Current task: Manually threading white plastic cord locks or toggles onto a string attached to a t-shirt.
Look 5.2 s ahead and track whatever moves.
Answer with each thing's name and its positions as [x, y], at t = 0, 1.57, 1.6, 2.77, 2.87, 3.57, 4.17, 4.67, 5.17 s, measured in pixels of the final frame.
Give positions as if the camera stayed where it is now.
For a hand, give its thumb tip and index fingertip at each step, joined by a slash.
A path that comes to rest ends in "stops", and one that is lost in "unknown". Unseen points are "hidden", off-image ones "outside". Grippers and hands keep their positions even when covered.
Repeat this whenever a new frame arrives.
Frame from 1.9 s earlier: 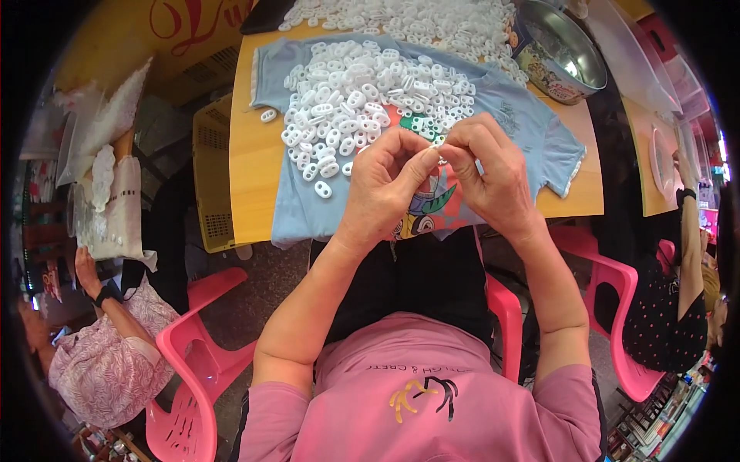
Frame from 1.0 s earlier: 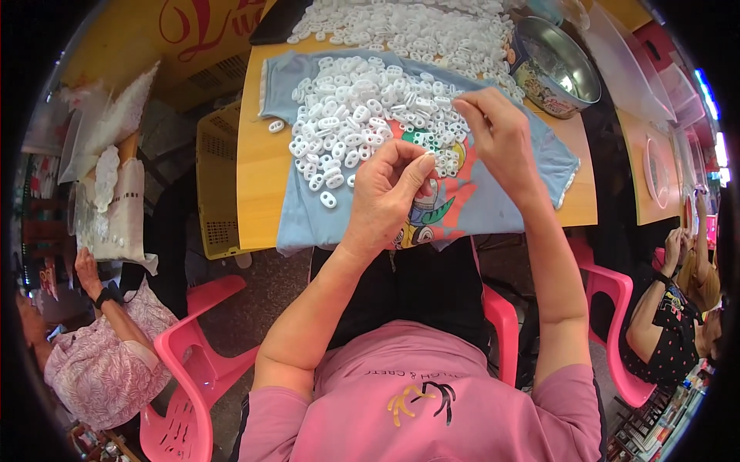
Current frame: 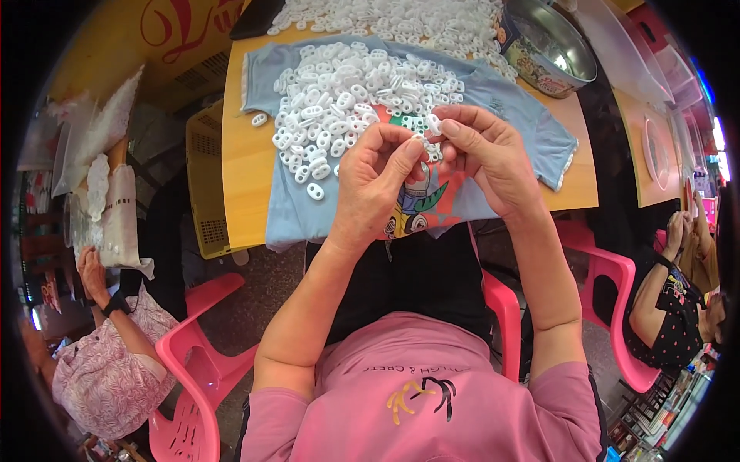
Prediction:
white oval cord lock shell: [434, 124] [439, 134] [438, 134] [428, 138] [428, 138] [435, 133] [423, 191] [421, 193] [194, 145]
right hand: [453, 121]/[436, 113] [447, 132]/[431, 117] [448, 131]/[433, 117] [440, 142]/[433, 123] [438, 143]/[431, 124] [448, 140]/[439, 122] [450, 183]/[443, 127] [439, 202]/[449, 131] [482, 133]/[473, 110]

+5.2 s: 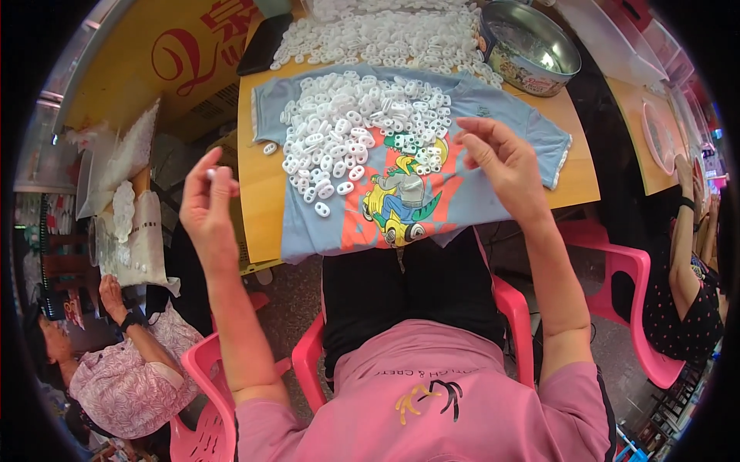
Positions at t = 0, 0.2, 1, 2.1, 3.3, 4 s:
white oval cord lock shell: [212, 174] [185, 189] hidden hidden hidden hidden
left hand: [225, 170]/[221, 150] [194, 184]/[185, 173] [377, 181]/[376, 155] [435, 180]/[436, 174] [429, 174]/[428, 167] [429, 172]/[429, 168]
right hand: [466, 141]/[458, 121] [462, 137]/[457, 127] [430, 166]/[431, 156] [516, 147]/[516, 139] [447, 158]/[443, 164] [446, 160]/[443, 163]

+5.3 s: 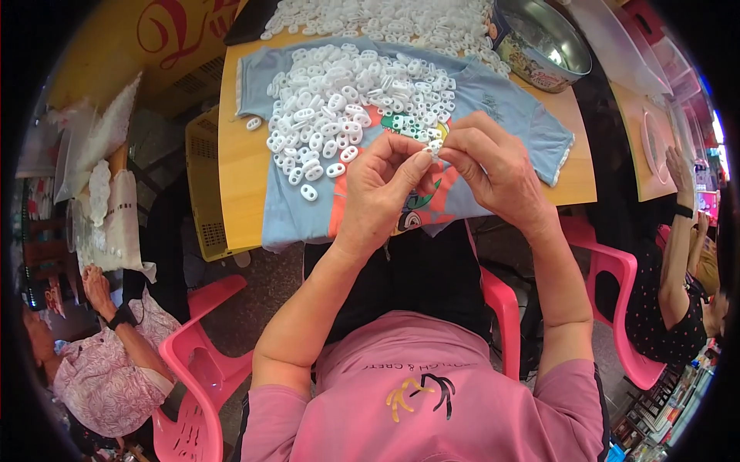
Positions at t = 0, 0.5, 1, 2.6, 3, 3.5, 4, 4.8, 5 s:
white plastic cord lock insert: [434, 148] [431, 155] [430, 151] [435, 152] [435, 151] [436, 152] [416, 140] stops
white oval cord lock shell: hidden hidden hidden hidden hidden [382, 93] [430, 115] [435, 137] [432, 135]
left hand: [426, 155]/[427, 153] [428, 161]/[426, 159] [429, 158]/[429, 157] [430, 157]/[431, 153] [432, 156]/[433, 153] [432, 157]/[433, 154] [410, 147]/[413, 141] stops
right hand: [447, 153]/[455, 143] [440, 159]/[447, 158] [442, 148]/[449, 151] [391, 101]/[390, 89] [416, 89]/[416, 78] [394, 100]/[387, 86] [442, 112]/[428, 103] [449, 130]/[446, 132] [447, 135]/[445, 132]

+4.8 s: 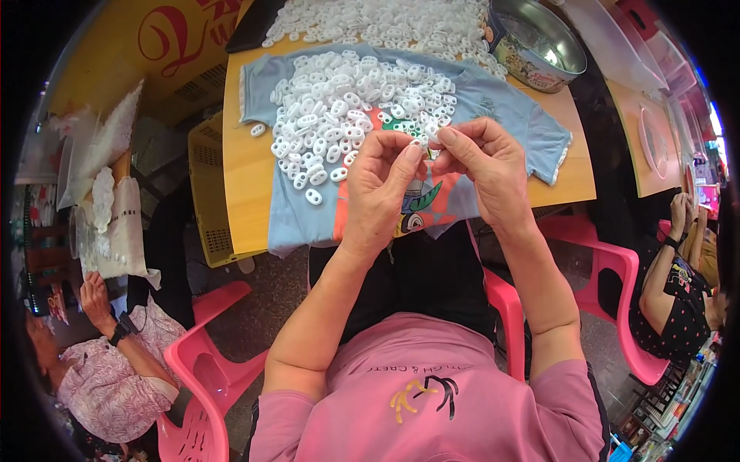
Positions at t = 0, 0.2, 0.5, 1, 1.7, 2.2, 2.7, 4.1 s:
white oval cord lock shell: [435, 140] [432, 138] [434, 134] [420, 133] [435, 131] [413, 181] [391, 199] hidden
left hand: [413, 150]/[413, 144] [417, 150]/[415, 146] [415, 147]/[413, 143] [411, 145]/[410, 145] [419, 144]/[420, 134] [403, 196]/[432, 163] [390, 218]/[427, 190] [395, 222]/[402, 205]
right hand: [449, 132]/[446, 135] [447, 137]/[445, 135] [442, 139]/[443, 120] [431, 143]/[431, 128] [448, 135]/[440, 125] [433, 174]/[427, 124] [409, 206]/[407, 132] [446, 126]/[446, 117]

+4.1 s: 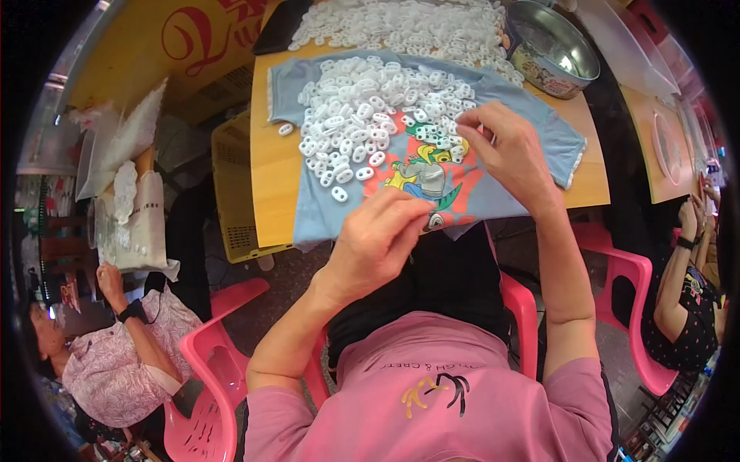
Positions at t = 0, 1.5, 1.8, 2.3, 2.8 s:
white plastic cord lock insert: hidden [472, 168] [484, 172] [488, 162] [481, 181]
left hand: [417, 219]/[425, 203] [464, 172]/[467, 163] [475, 182]/[479, 170] [485, 181]/[487, 167] [474, 184]/[476, 178]
right hand: [467, 131]/[467, 122] [484, 176]/[477, 165] [495, 177]/[491, 167] [495, 173]/[493, 166] [493, 192]/[489, 179]

